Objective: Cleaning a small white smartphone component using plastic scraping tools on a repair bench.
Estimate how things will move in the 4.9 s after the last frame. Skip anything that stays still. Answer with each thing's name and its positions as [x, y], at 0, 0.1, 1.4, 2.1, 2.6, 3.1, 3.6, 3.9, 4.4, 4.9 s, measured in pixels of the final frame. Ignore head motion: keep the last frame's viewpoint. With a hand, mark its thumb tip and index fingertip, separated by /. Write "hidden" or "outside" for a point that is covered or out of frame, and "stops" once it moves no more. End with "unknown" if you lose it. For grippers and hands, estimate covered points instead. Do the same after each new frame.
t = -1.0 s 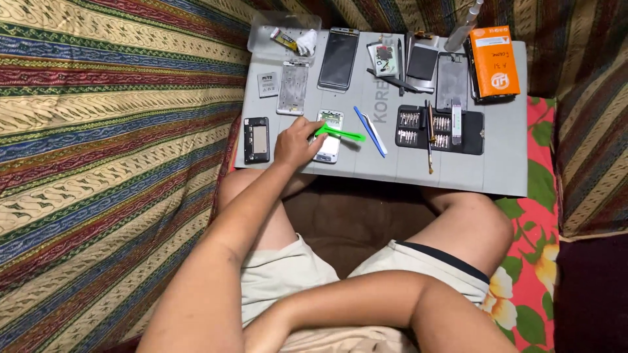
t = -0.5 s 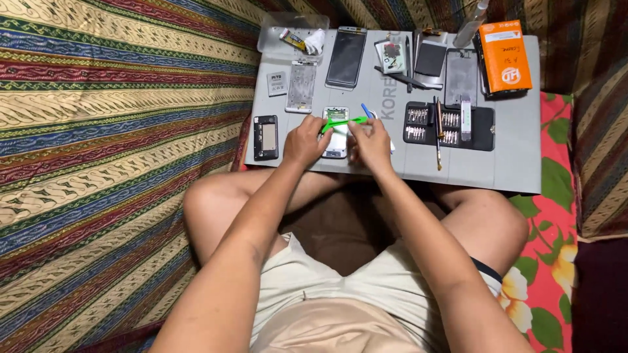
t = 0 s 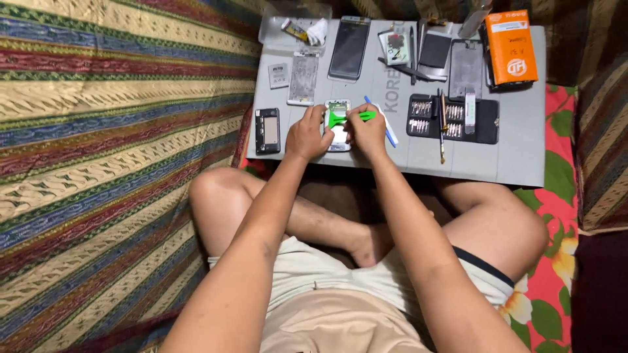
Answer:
green plastic scraping tool: [351, 118] [350, 118] [357, 114] [355, 126] [350, 129] [347, 130] stops
left hand: [327, 129]/[325, 109] [327, 129]/[325, 108] [317, 136]/[317, 113] [323, 137]/[321, 115] [320, 128]/[317, 117] [321, 128]/[317, 116] [319, 130]/[319, 119] stops
right hand: [351, 113]/[351, 117] [348, 113]/[349, 116] [357, 115]/[356, 112] [354, 127]/[351, 122] [350, 131]/[345, 125] [346, 132]/[342, 126] [343, 133]/[340, 127] stops

